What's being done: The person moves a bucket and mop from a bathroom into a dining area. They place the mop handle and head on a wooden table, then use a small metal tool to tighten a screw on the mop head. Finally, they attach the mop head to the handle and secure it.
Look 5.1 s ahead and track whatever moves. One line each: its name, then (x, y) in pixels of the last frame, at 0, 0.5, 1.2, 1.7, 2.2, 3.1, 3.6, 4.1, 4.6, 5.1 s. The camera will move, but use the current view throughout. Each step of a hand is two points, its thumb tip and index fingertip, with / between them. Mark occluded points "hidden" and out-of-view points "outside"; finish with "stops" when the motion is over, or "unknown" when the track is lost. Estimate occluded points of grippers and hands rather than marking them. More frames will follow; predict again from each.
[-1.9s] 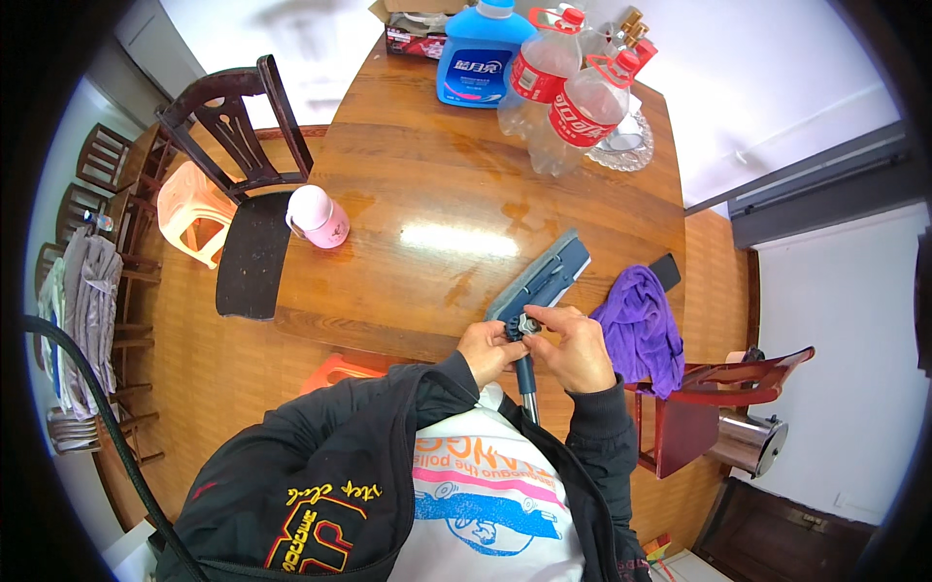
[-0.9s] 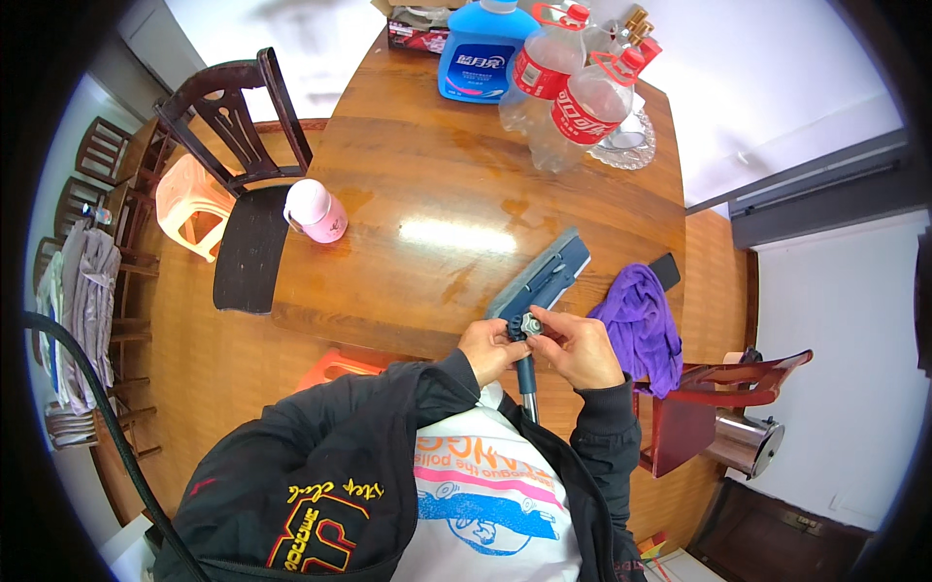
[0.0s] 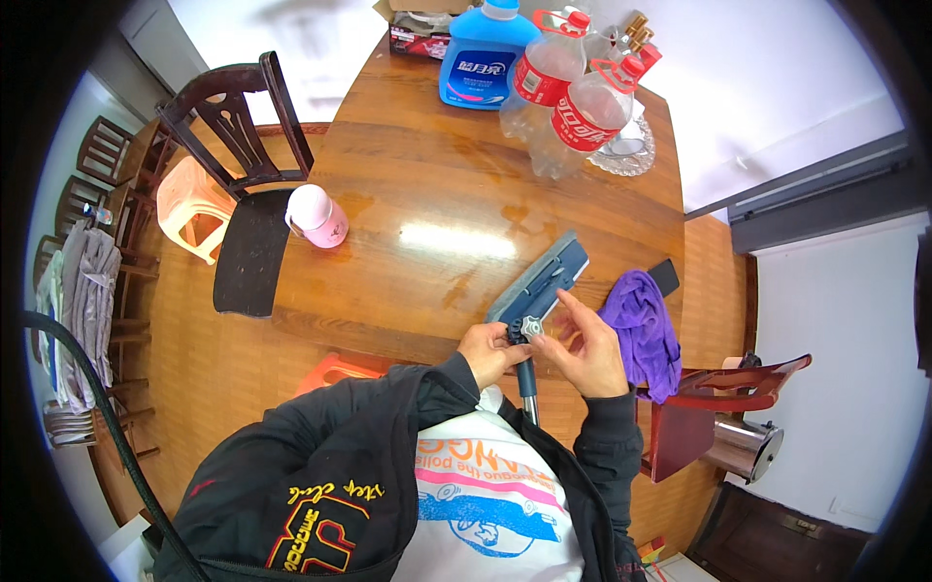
right hand: (538, 338)/(554, 316) (530, 341)/(545, 323) (538, 355)/(547, 333) (549, 341)/(553, 337) (531, 340)/(538, 318) (537, 340)/(540, 323) (535, 338)/(544, 325) (527, 337)/(541, 324) (524, 334)/(546, 337) (530, 337)/(545, 332)

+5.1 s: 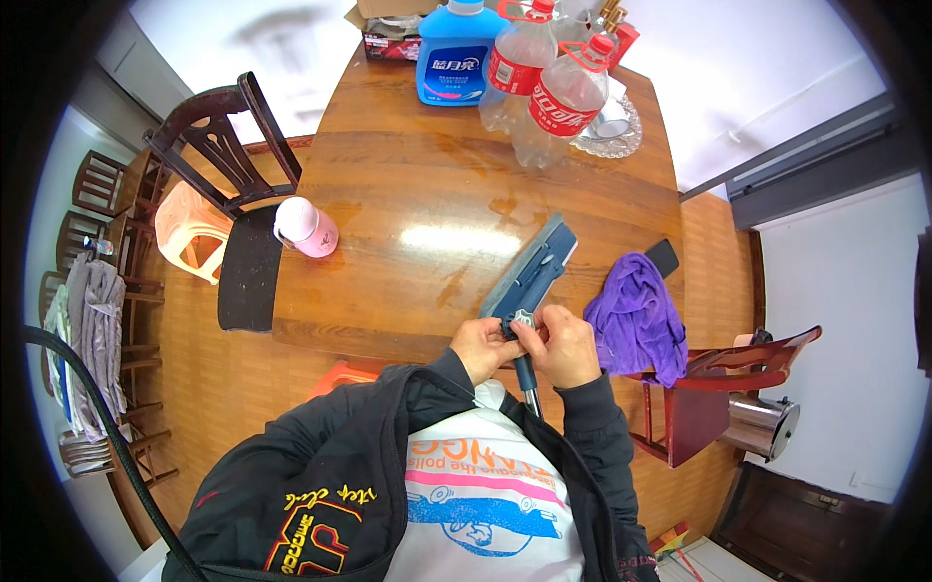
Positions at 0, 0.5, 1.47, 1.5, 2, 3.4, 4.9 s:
blue squeegee mop with metal handle: (527, 275) (524, 272) (522, 278) (521, 277) (524, 276) (592, 278) (566, 298)
small pale gray screw knob: (523, 319) (525, 319) (530, 311) (530, 311) (533, 314) (669, 323) (651, 317)
left hand: (525, 345)/(525, 338) (525, 342)/(526, 331) (532, 354)/(533, 332) (532, 353)/(533, 331) (533, 354)/(534, 330) (632, 374)/(637, 331) (631, 388)/(636, 333)
right hand: (523, 328)/(538, 322) (522, 332)/(531, 313) (532, 321)/(547, 322) (532, 321)/(546, 321) (530, 323)/(542, 314) (646, 339)/(658, 309) (639, 334)/(633, 316)

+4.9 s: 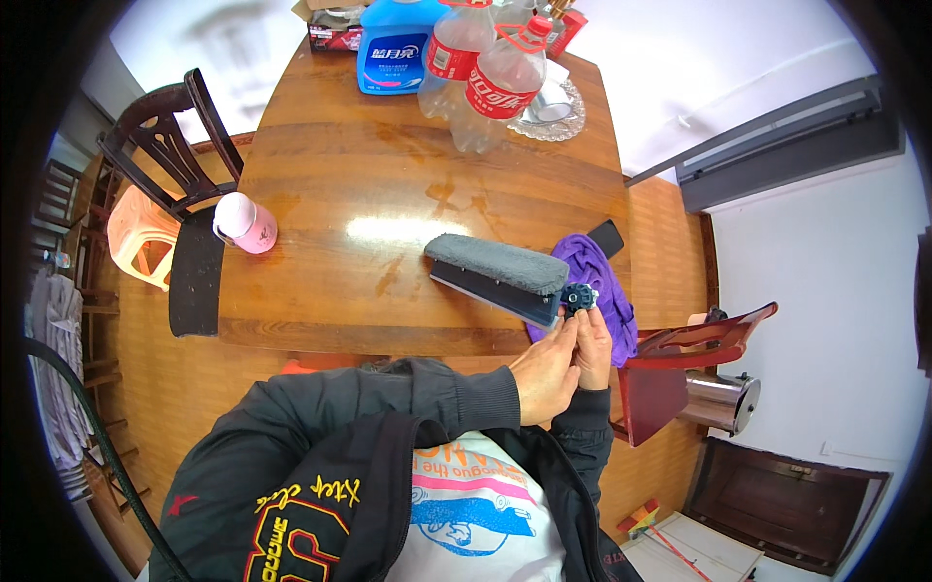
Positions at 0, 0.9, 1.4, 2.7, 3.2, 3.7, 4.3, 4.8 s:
blue squeegee mop with metal handle: (502, 279) (502, 282) (496, 298) (518, 272) (477, 263) (477, 257) (482, 261) (486, 268)
small pale gray screw knob: (593, 295) (597, 299) hidden (544, 294) (473, 285) (463, 288) (465, 300) (480, 317)
left hand: (575, 368)/(577, 311) (582, 378)/(582, 318) (587, 389)/(584, 348) (522, 311)/(515, 280) (454, 300)/(448, 276) (436, 299)/(435, 278) (441, 311)/(441, 288) (459, 326)/(458, 295)
right hand: (581, 312)/(574, 295) (585, 318)/(581, 290) (579, 327)/(571, 306) (520, 310)/(565, 280) (465, 319)/(498, 267) (478, 308)/(480, 269) (478, 316)/(479, 285) (494, 300)/(498, 331)

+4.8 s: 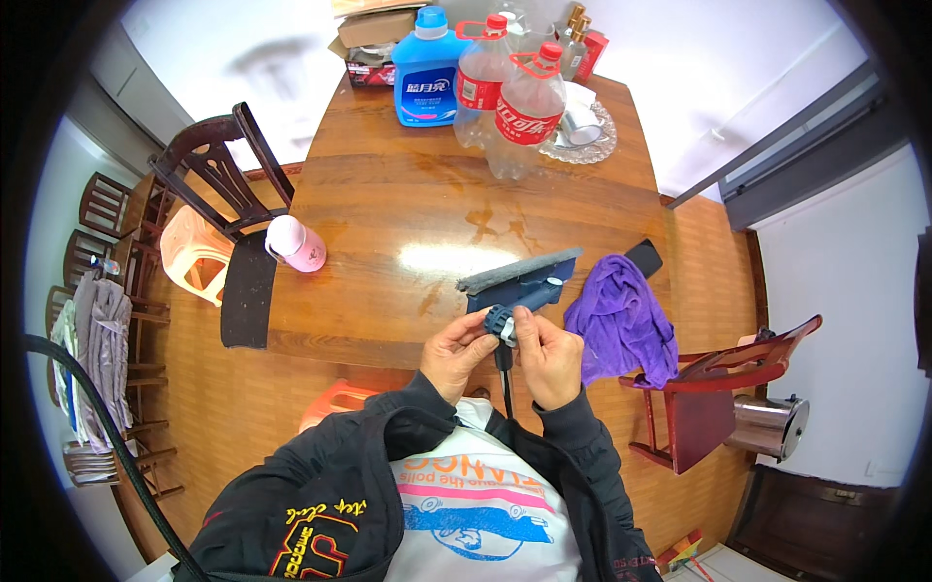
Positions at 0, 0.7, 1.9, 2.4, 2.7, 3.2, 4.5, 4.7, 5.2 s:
blue squeegee mop with metal handle: (517, 285) (500, 283) (479, 272) (487, 295) (481, 307) (486, 305) stops
small pale gray screw knob: (508, 330) (531, 324) (486, 355) (479, 367) (473, 377) (479, 367) (474, 363) (479, 362) (483, 360)
left hand: (490, 340)/(491, 311) (482, 335)/(481, 308) (432, 308)/(443, 291) (421, 302)/(441, 302) (412, 302)/(431, 307) (417, 300)/(435, 306) (417, 298)/(434, 303) (419, 297)/(437, 300) (426, 303)/(438, 296)
right hand: (520, 313)/(526, 344) (527, 343)/(537, 314) (473, 358)/(474, 346) (488, 368)/(493, 371) (454, 372)/(461, 377) (466, 359)/(470, 355) (461, 361)/(462, 337) stops

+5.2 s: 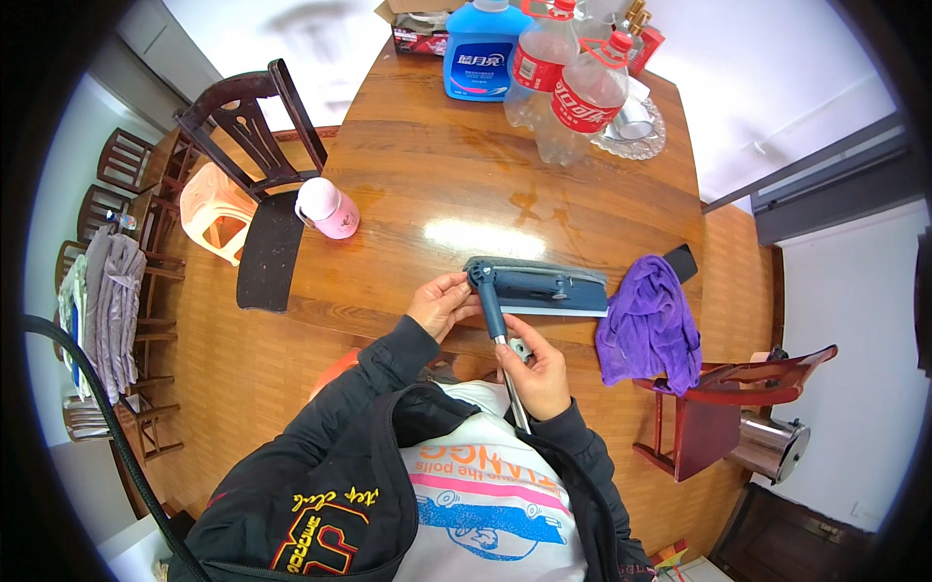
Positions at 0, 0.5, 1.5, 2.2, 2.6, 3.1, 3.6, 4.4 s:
blue squeegee mop with metal handle: (532, 287) (532, 289) (536, 287) (564, 296) stops
right hand: (500, 351)/(502, 322) (500, 359)/(512, 323) (496, 350)/(504, 319) (496, 279)/(504, 273) stops

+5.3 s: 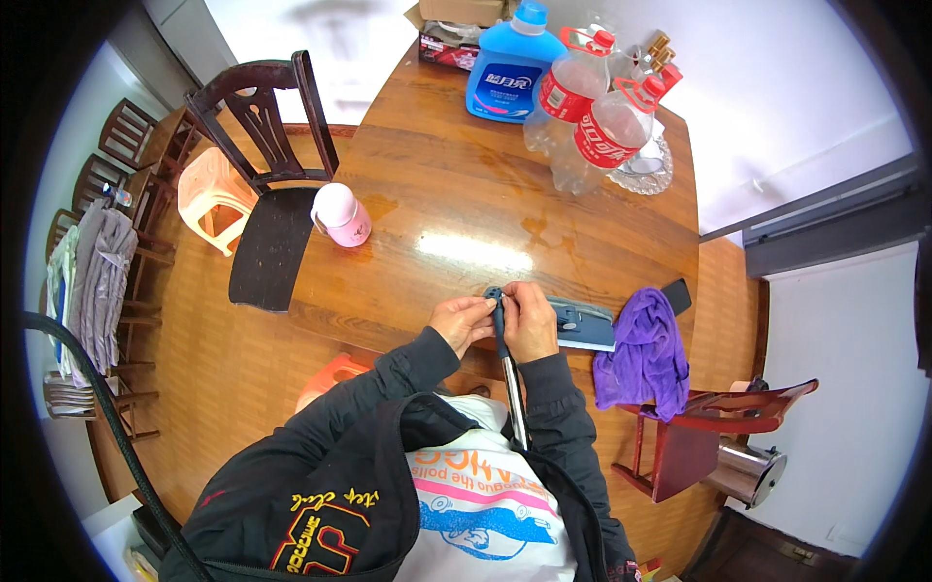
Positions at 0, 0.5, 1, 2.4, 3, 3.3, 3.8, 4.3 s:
right hand: (507, 297)/(511, 293) (503, 293)/(501, 286) (495, 292)/(506, 289) (495, 292)/(503, 291) (493, 292)/(501, 290) (494, 293)/(494, 284) stops

